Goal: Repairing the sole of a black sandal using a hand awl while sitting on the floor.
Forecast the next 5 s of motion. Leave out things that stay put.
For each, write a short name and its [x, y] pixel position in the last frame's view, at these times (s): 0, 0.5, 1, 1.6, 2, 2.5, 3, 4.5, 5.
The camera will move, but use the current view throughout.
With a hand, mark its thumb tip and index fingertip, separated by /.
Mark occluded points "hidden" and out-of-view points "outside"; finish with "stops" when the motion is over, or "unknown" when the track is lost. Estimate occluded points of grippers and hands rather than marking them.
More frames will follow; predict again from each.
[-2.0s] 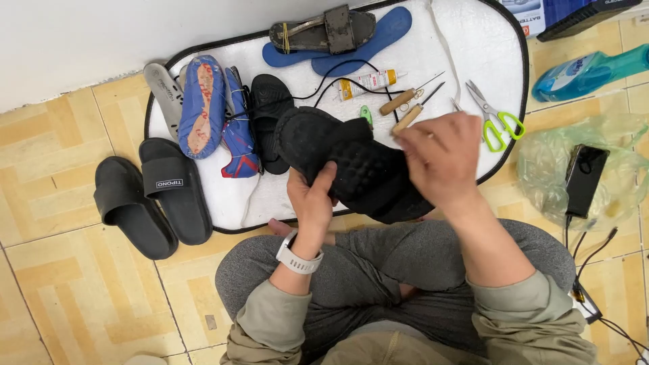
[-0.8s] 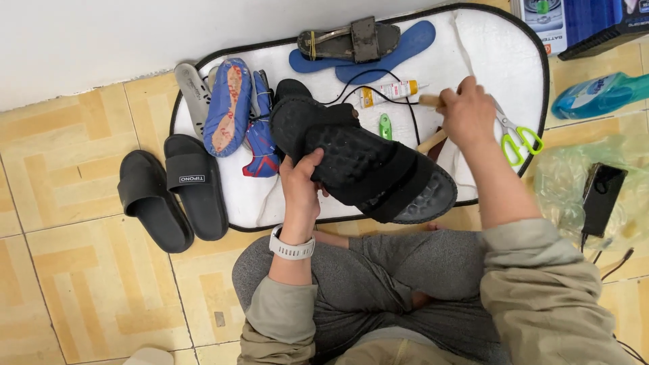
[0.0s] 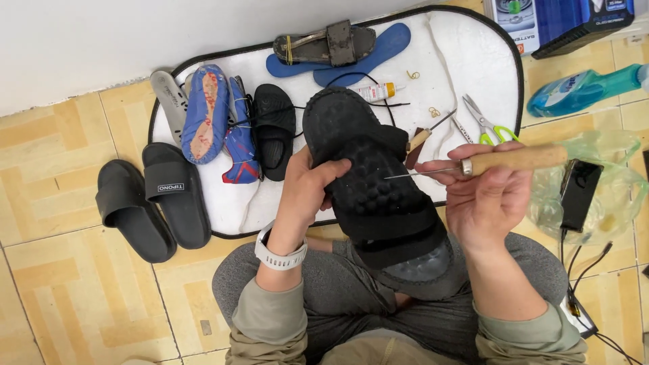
black strapped sandal: [380, 191] [372, 183] [371, 183] [373, 186] [374, 188] [323, 162] [330, 167] [356, 182] [358, 181]
long-needled wooden-handled awl: [487, 163] [457, 153] [452, 151] [453, 154] [454, 154] [473, 102] [480, 87] [394, 159] [397, 157]
left hand: [347, 164]/[335, 166] [343, 162]/[339, 157] [342, 162]/[336, 162] [343, 164]/[341, 154] [344, 164]/[343, 153] [301, 149]/[296, 143] [304, 158]/[299, 151] [332, 165]/[330, 156] [333, 164]/[333, 153]
right hand: [499, 170]/[497, 149] [478, 158]/[478, 145] [473, 156]/[478, 147] [473, 159]/[478, 145] [475, 158]/[479, 147] [489, 96]/[484, 98] [473, 85]/[485, 80] [417, 176]/[430, 152] [417, 175]/[429, 153]

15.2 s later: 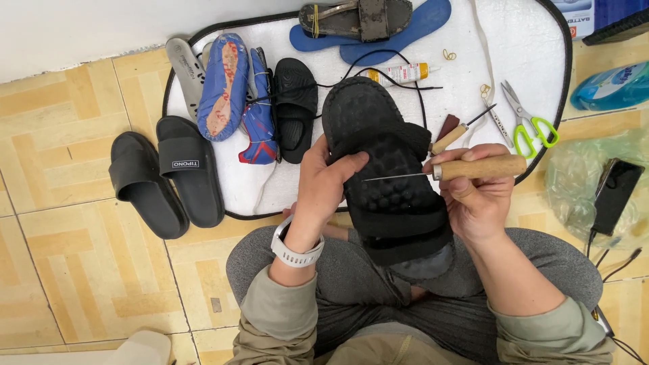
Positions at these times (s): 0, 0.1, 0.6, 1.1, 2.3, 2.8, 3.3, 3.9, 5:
black strapped sandal: [388, 182] [389, 182] [388, 182] [383, 157] [387, 106] [463, 103] [460, 152] [463, 153] [430, 153]
long-needled wooden-handled awl: [451, 170] [451, 170] [450, 170] [500, 149] [466, 177] [475, 175] [501, 199] [521, 195] [474, 264]
left hand: [363, 150]/[358, 135] [366, 151]/[358, 135] [365, 151]/[356, 134] [353, 147]/[348, 124] [360, 154]/[353, 162] [401, 158]/[433, 186] [416, 174]/[404, 141] [424, 185]/[445, 170] [404, 185]/[411, 151]
right hand: [456, 177]/[469, 159] [456, 177]/[469, 160] [453, 177]/[467, 159] [510, 155]/[513, 139] [493, 166]/[460, 165] [495, 168]/[467, 165] [505, 200]/[492, 201] [530, 180]/[515, 192] [456, 272]/[471, 260]

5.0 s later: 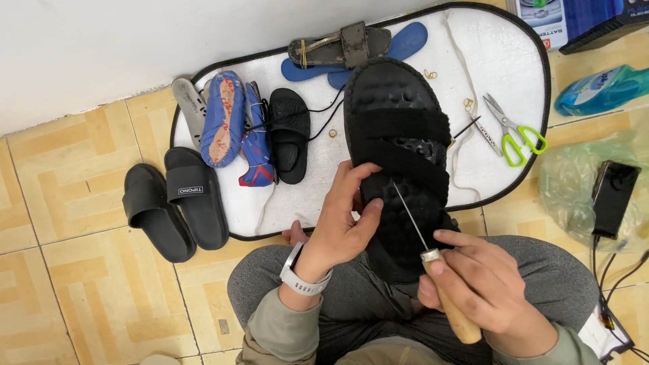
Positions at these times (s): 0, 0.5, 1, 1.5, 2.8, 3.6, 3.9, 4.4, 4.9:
black strapped sandal: [398, 170] [399, 169] [395, 168] [396, 168] [390, 165] [382, 159] [389, 158] [386, 164] [378, 160]
long-needled wooden-handled awl: [438, 272] [426, 258] [422, 250] [421, 250] [416, 246] [481, 287] [501, 215] [520, 182] [470, 190]
left hand: [376, 201]/[380, 169] [379, 203]/[387, 168] [378, 205]/[384, 170] [377, 205]/[383, 171] [375, 202]/[379, 168] [367, 191]/[359, 180] [373, 193]/[371, 153] [366, 199]/[360, 200] [360, 201]/[359, 208]
right hand: [423, 281]/[434, 268] [413, 267]/[419, 252] [409, 258]/[415, 243] [408, 259]/[417, 242] [402, 257]/[409, 240] [483, 307]/[482, 281] [515, 224]/[501, 203] [538, 184]/[527, 168] [475, 195]/[470, 176]

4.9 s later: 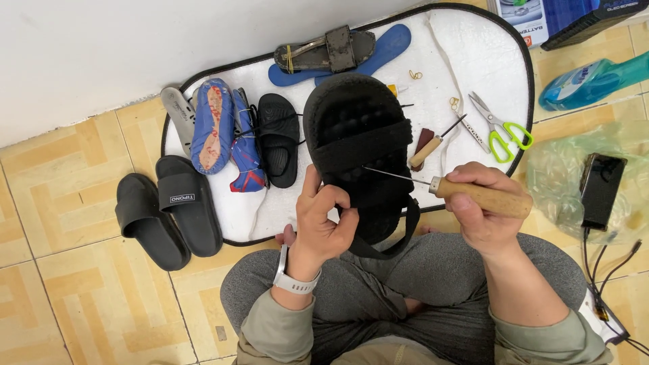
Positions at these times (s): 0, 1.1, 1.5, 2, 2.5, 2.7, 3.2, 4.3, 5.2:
black strapped sandal: [360, 164] [361, 167] [361, 169] [361, 170] [359, 172] [346, 164] [313, 157] [347, 170] [366, 196]
long-needled wooden-handled awl: [451, 191] [456, 174] [455, 174] [451, 174] [462, 173] [518, 148] [480, 122] [490, 198] [432, 194]
left hand: [343, 205]/[343, 212] [342, 207]/[336, 214] [345, 208]/[338, 215] [345, 208]/[338, 216] [342, 208]/[335, 216] [331, 203]/[325, 210] [310, 192]/[301, 203] [332, 204]/[329, 207] [343, 220]/[328, 216]
right hand: [456, 195]/[452, 176] [470, 174]/[456, 164] [470, 173]/[455, 160] [467, 173]/[454, 160] [483, 167]/[463, 158] [534, 139]/[513, 135] [485, 112]/[484, 122] [489, 201]/[488, 190] [432, 205]/[435, 184]

